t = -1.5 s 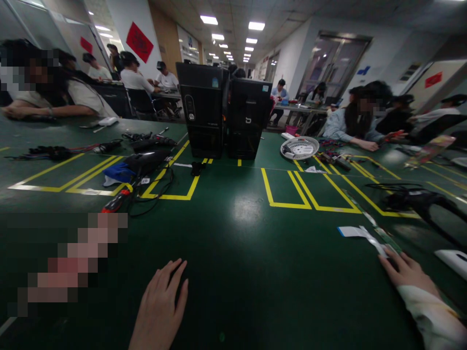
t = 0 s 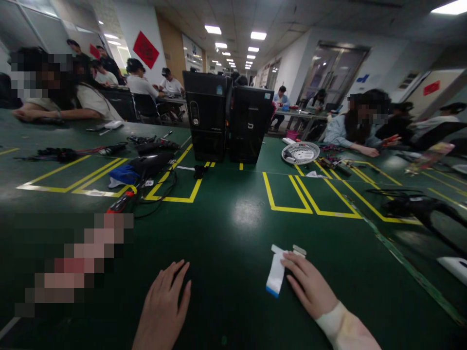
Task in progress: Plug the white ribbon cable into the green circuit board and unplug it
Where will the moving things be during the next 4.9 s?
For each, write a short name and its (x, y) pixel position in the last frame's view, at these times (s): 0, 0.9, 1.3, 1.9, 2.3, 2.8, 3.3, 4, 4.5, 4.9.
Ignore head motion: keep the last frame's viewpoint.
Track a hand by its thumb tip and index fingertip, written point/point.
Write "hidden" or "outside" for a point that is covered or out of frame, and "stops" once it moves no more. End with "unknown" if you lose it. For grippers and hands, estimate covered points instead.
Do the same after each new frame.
white ribbon cable: (279, 264) (218, 286) (218, 286) (218, 286) (218, 286) (218, 286) (218, 286) (220, 284) (226, 275) (227, 273)
long green circuit board: (391, 249) (391, 249) (388, 246) (372, 240) (343, 236) (287, 238) (229, 240) (226, 240) (224, 242) (221, 244)
left hand: (189, 284)/(188, 264) (188, 285)/(187, 265) (188, 285)/(186, 264) (189, 284)/(187, 264) (188, 285)/(187, 264) (188, 285)/(187, 264) (188, 284)/(188, 264) (211, 287)/(216, 264) (241, 295)/(247, 275) (245, 294)/(250, 272)
right hand: (291, 278)/(282, 263) (311, 259)/(312, 242) (381, 244)/(392, 244) (368, 246)/(373, 243) (347, 250)/(343, 239) (304, 254)/(292, 241) (250, 255)/(239, 244) (271, 261)/(261, 247) (264, 270)/(255, 251) (265, 270)/(255, 253)

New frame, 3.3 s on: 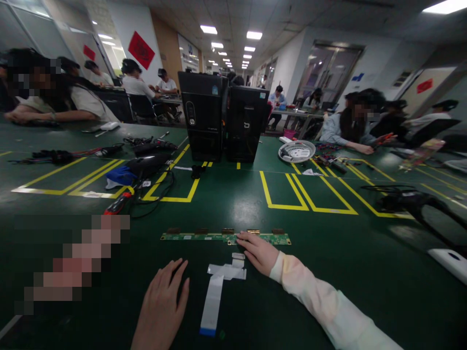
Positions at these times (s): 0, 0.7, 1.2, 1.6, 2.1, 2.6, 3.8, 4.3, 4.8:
white ribbon cable: (217, 283) (218, 281) (224, 272) stops
left hand: (187, 281)/(186, 262) (210, 283)/(214, 262) (239, 291)/(244, 272) (243, 289)/(248, 268) (246, 290)/(248, 268) (246, 289)/(249, 268) (250, 287)/(250, 265) (250, 286)/(251, 265) (247, 285)/(252, 266)
right hand: (248, 252)/(236, 242) (268, 257)/(258, 244) (261, 266)/(252, 248) (262, 266)/(253, 250) (266, 267)/(255, 252) (262, 265)/(252, 251) stops

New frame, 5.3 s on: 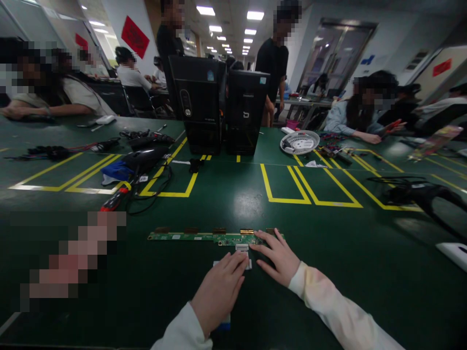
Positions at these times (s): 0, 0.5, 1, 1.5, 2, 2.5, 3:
left hand: (239, 276)/(251, 261) (237, 273)/(251, 260) (237, 275)/(251, 260) (237, 275)/(250, 259) (238, 274)/(252, 258) (245, 283)/(250, 257) (250, 290)/(251, 257)

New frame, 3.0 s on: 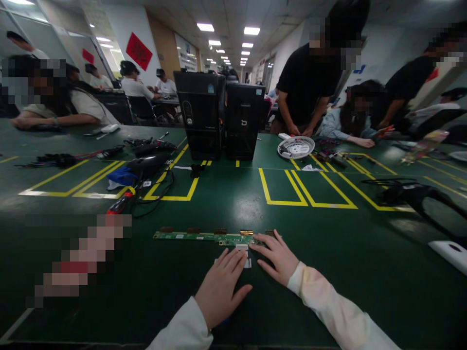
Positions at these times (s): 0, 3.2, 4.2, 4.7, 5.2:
white ribbon cable: (225, 274) (359, 226) (359, 226) (359, 229) (359, 224)
long green circuit board: (218, 237) (385, 236) stops
left hand: (249, 287)/(250, 256) (196, 275)/(199, 255) stops
right hand: (261, 261)/(250, 247) (380, 244)/(382, 240) (381, 248)/(382, 242) stops

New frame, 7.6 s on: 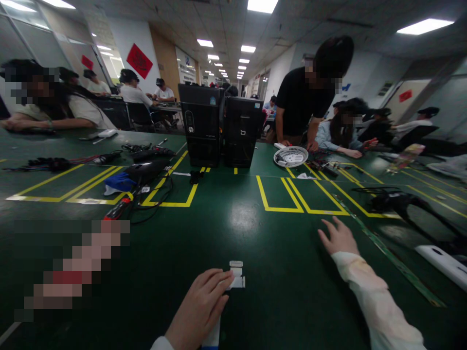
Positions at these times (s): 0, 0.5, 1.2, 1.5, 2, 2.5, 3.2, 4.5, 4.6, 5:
white ribbon cable: (231, 282) (231, 282) (230, 283) (230, 282) (231, 283) (231, 283) (231, 283) (230, 267) stops
long green circuit board: (379, 245) (375, 242) (353, 239) (355, 241) (302, 233) (235, 238) (223, 244) (221, 239) stops
left hand: (224, 296)/(234, 277) (223, 295)/(234, 276) (223, 295)/(232, 276) (223, 295)/(232, 276) (222, 295)/(233, 277) (224, 295)/(233, 276) (224, 294)/(234, 275) (252, 289)/(252, 263) (253, 287)/(252, 261) (249, 282)/(251, 260)
right hand: (321, 229)/(323, 222) (357, 235)/(363, 235) (358, 241)/(357, 237) (361, 243)/(367, 242) (312, 243)/(314, 231) (255, 261)/(253, 241) (266, 249)/(256, 245) (263, 258)/(254, 244) stops

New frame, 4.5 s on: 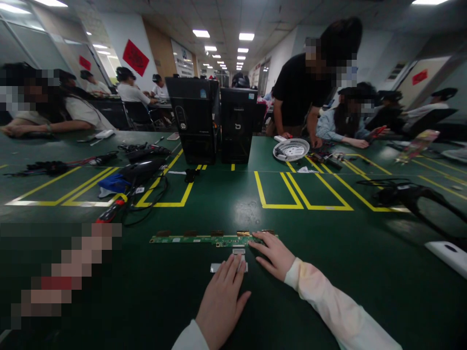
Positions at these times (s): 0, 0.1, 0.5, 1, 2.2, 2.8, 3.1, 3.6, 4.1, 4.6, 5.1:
white ribbon cable: (223, 268) (223, 267) (223, 266) (223, 266) (222, 265) (221, 265) (239, 262) (221, 274) (224, 273) (283, 264) (331, 254)
long green circuit board: (215, 239) (215, 239) (215, 240) (215, 239) hidden (215, 239) (216, 238) (216, 239) (225, 238) (294, 237) (347, 239)
left hand: (246, 291)/(246, 263) (247, 289)/(246, 262) (243, 283)/(246, 261) (243, 282)/(245, 259) (244, 281)/(245, 256) (248, 281)/(246, 256) (241, 275)/(242, 251) (176, 275)/(180, 258) (181, 268)/(186, 256) (182, 272)/(185, 255) (182, 273)/(185, 254)

